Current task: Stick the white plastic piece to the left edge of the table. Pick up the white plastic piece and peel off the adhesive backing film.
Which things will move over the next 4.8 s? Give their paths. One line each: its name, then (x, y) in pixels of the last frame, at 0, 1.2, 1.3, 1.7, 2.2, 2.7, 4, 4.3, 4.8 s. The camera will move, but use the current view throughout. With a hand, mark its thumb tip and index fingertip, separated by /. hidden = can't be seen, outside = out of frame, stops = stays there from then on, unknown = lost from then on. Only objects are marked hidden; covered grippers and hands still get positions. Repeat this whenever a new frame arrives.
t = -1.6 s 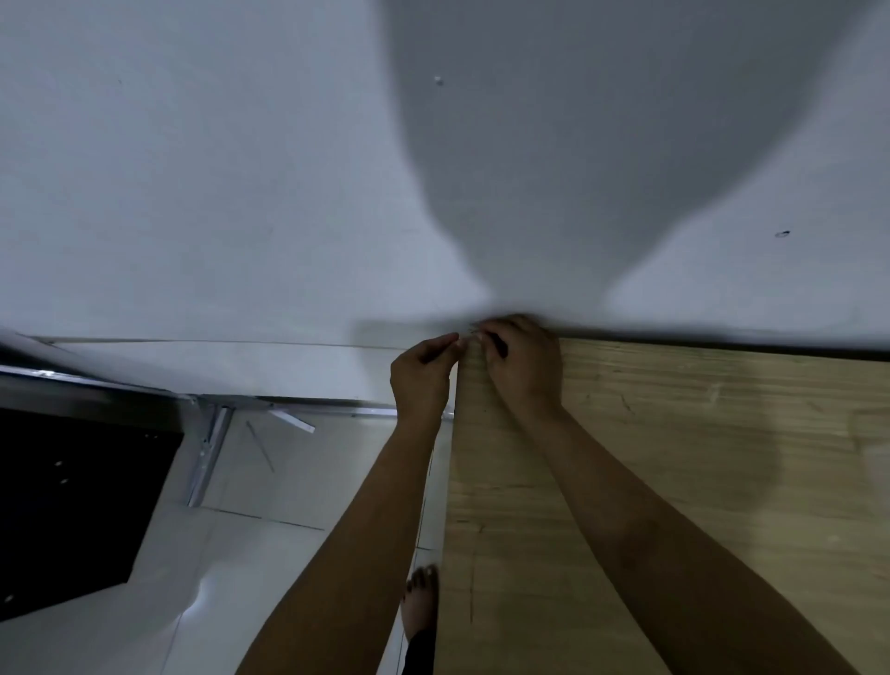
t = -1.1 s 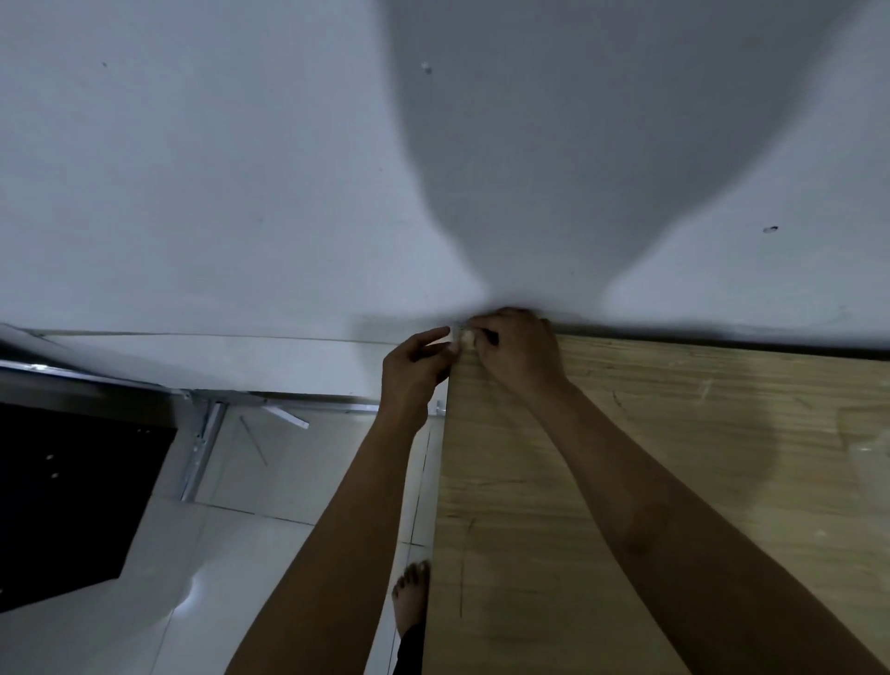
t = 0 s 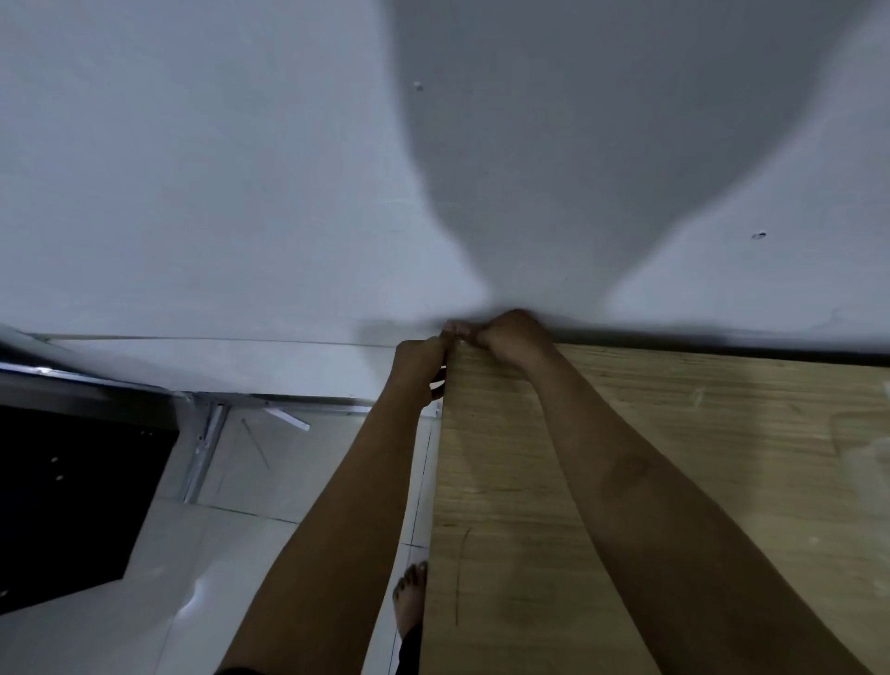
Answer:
left hand: (459, 325)/(458, 351) (455, 367)/(451, 361) (454, 371)/(449, 364) (457, 426)/(431, 407) (512, 609)/(521, 556) outside outside outside outside
right hand: (452, 327)/(483, 349) (471, 339)/(474, 348) (478, 341)/(473, 342) (540, 412)/(521, 385) (598, 583)/(582, 535) outside outside outside outside

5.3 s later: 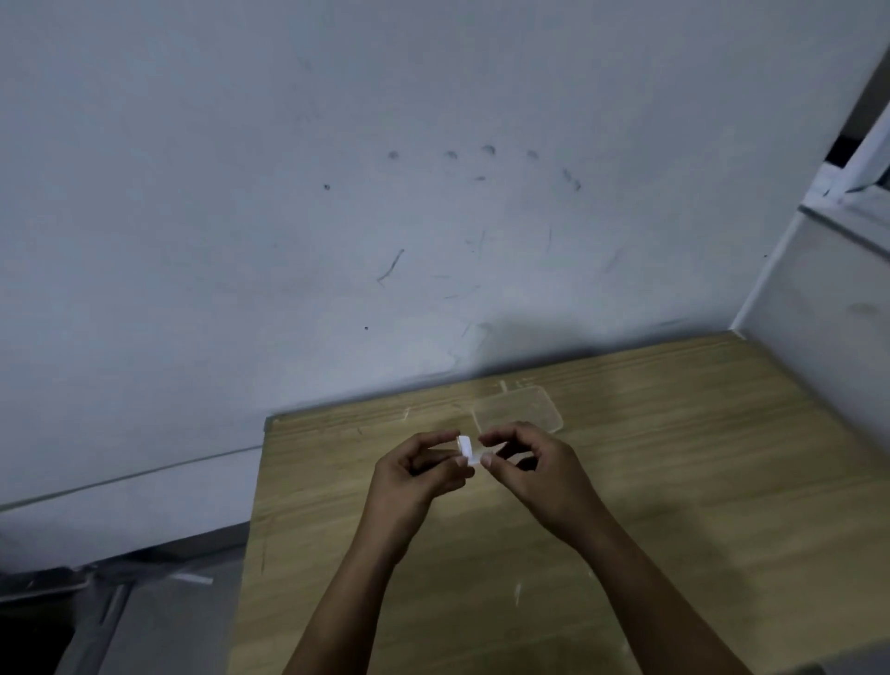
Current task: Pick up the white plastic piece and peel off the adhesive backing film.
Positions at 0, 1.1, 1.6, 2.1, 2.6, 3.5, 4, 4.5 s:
white L-shaped plastic corner guard: (469, 451) (456, 467) (549, 498) (579, 532) (605, 501) (623, 479) (623, 464) (635, 486)
white backing film strip: hidden (465, 455) (594, 528) (604, 564) stops
white backing film strip: hidden hidden hidden hidden hidden hidden (612, 465) (614, 534)
left hand: (463, 466)/(461, 437) (444, 473)/(442, 443) (537, 501)/(533, 484) (574, 541)/(560, 529) (599, 508)/(586, 497) (624, 476)/(614, 459) (611, 461)/(615, 456) (613, 536)/(611, 525)
right hand: (484, 459)/(481, 444) (463, 457)/(468, 460) (599, 528)/(599, 530) (619, 561)/(613, 565) (631, 541)/(627, 542) (628, 477)/(625, 470) (624, 458)/(621, 452) (641, 479)/(640, 473)

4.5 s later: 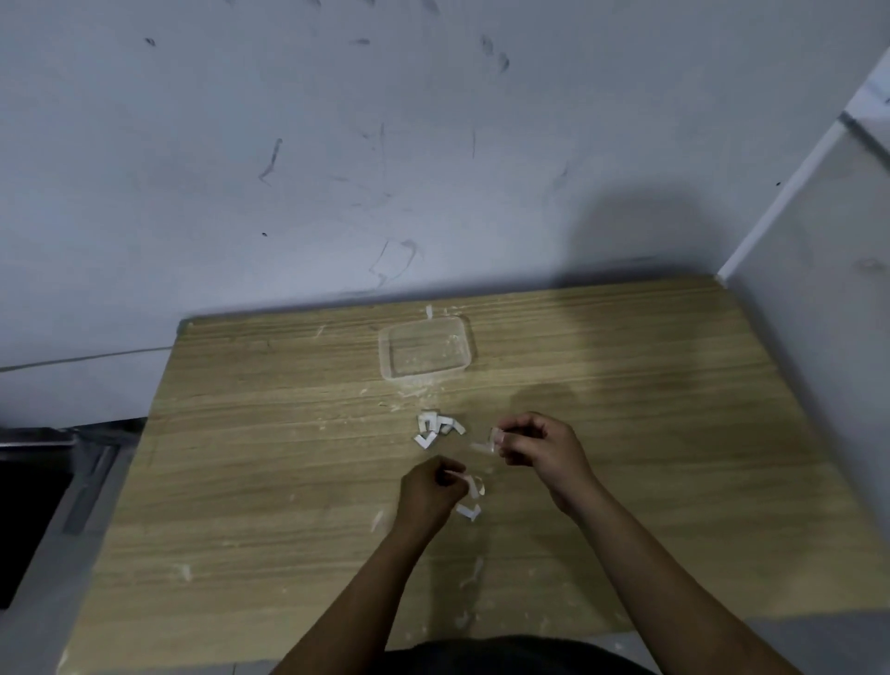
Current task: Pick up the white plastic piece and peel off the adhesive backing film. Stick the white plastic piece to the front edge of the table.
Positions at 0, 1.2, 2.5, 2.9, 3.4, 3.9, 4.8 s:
white L-shaped plastic corner guard: (489, 444) (453, 475) (43, 670) (39, 651) outside outside outside
left hand: (464, 487)/(467, 476) (427, 490)/(438, 487) outside/(47, 665) (20, 650)/(39, 651) outside outside outside/(44, 674)
right hand: (497, 438)/(499, 431) (461, 470)/(459, 464) outside/(59, 670) (50, 651)/(46, 647) outside outside outside

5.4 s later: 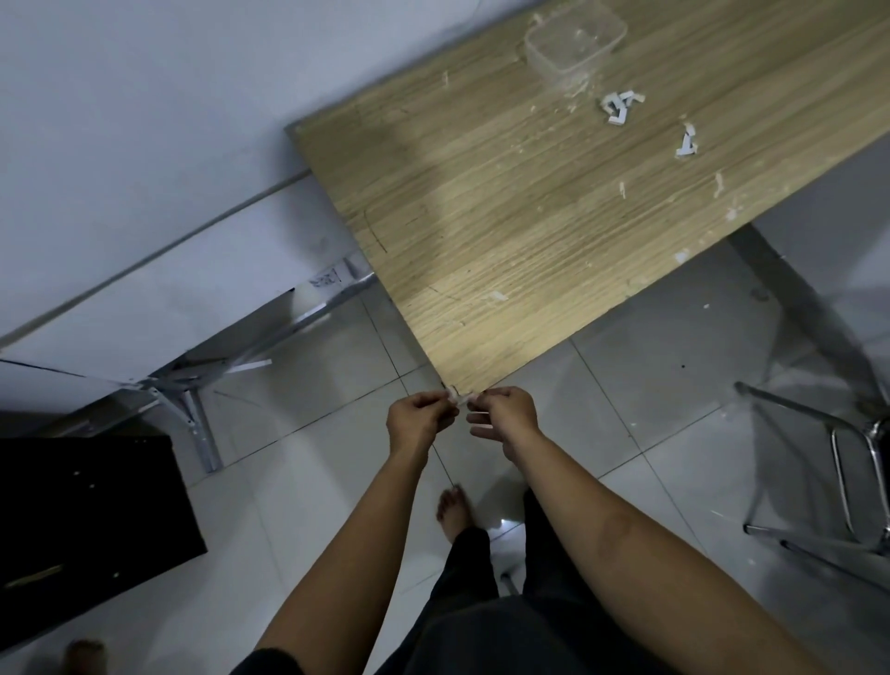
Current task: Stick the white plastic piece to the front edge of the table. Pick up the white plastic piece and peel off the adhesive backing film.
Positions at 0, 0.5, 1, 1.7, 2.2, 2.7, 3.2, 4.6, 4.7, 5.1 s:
left hand: (455, 400)/(451, 400) (455, 390)/(456, 397) (455, 392)/(456, 390) (453, 402)/(445, 386) (453, 390)/(451, 389) (458, 384)/(453, 396) (461, 389)/(452, 388) (651, 186)/(666, 184) (646, 166)/(660, 162) (610, 103)/(603, 99)
right hand: (476, 401)/(475, 400) (467, 398)/(468, 400) (451, 397)/(459, 397) (468, 389)/(453, 403) (466, 388)/(463, 402) (467, 381)/(470, 395) (462, 382)/(476, 397) (720, 189)/(725, 198) (707, 171)/(713, 177) (658, 98)/(654, 102)

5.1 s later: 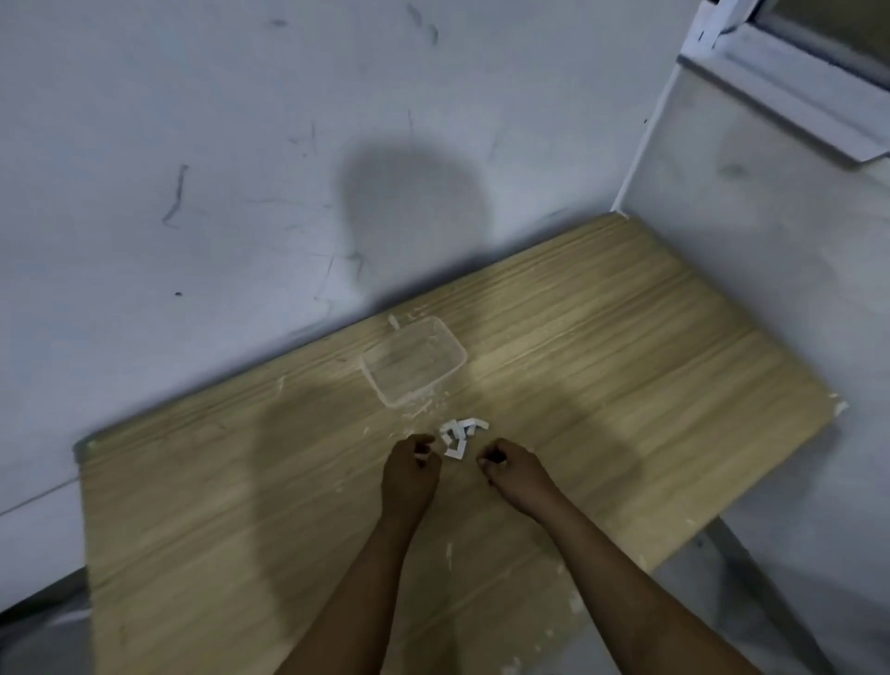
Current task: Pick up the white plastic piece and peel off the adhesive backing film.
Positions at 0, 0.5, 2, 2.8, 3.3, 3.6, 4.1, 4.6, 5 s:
white L-shaped plastic corner guard: (460, 430) (453, 426) (525, 380) (517, 368) (517, 365) (519, 368) (524, 358) (519, 353) (516, 349)
left hand: (434, 453)/(431, 441) (441, 428)/(438, 420) (520, 390)/(509, 372) (516, 372)/(508, 351) (517, 367)/(513, 347) (513, 366)/(504, 343) (516, 347)/(502, 321) (504, 346)/(493, 312) (501, 344)/(492, 308)
right hand: (480, 461)/(478, 462) (450, 427)/(453, 418) (542, 373)/(541, 367) (519, 372)/(513, 355) (517, 368)/(518, 358) (517, 367)/(515, 358) (522, 360)/(516, 347) (526, 349)/(519, 339) (536, 343)/(520, 333)

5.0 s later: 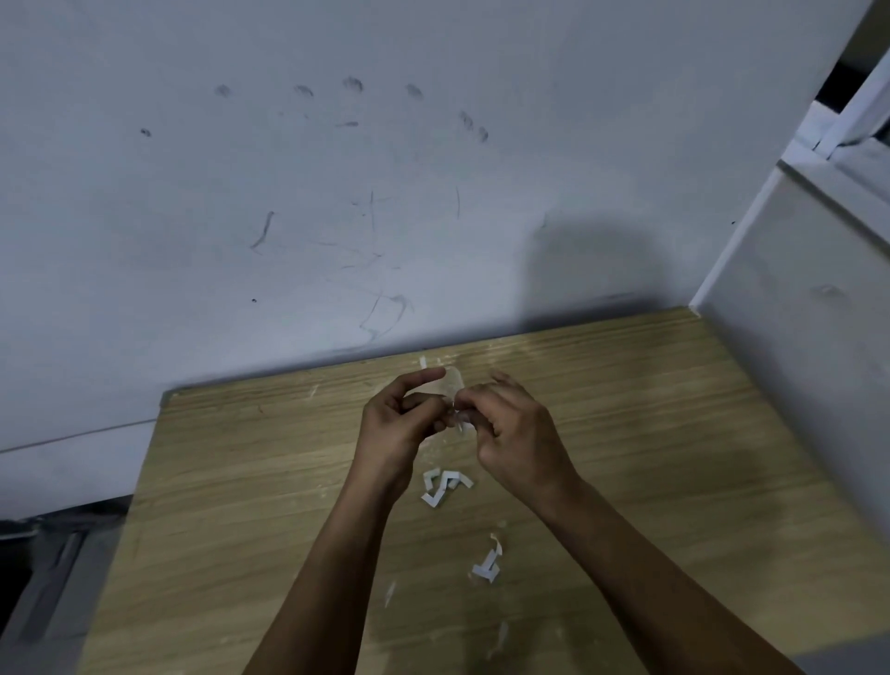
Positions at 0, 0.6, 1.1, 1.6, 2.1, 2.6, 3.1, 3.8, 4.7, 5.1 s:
white L-shaped plastic corner guard: (458, 415) (457, 412) (460, 404) (460, 397) (465, 397) (466, 391) (464, 385) (456, 405) (456, 393) (458, 395)
left hand: (443, 406)/(446, 373) (450, 391)/(443, 363) (445, 389)/(445, 356) (447, 386)/(444, 351) (456, 378)/(450, 340) (454, 378)/(449, 342) (448, 373)/(444, 336) (446, 394)/(439, 344) (444, 384)/(453, 374) (446, 385)/(455, 378)
right hand: (481, 416)/(463, 402) (469, 404)/(458, 392) (490, 394)/(461, 380) (486, 388)/(471, 380) (505, 393)/(464, 368) (488, 384)/(466, 365) (495, 376)/(468, 359) (462, 396)/(457, 392) (463, 392)/(472, 373) (467, 385)/(466, 383)

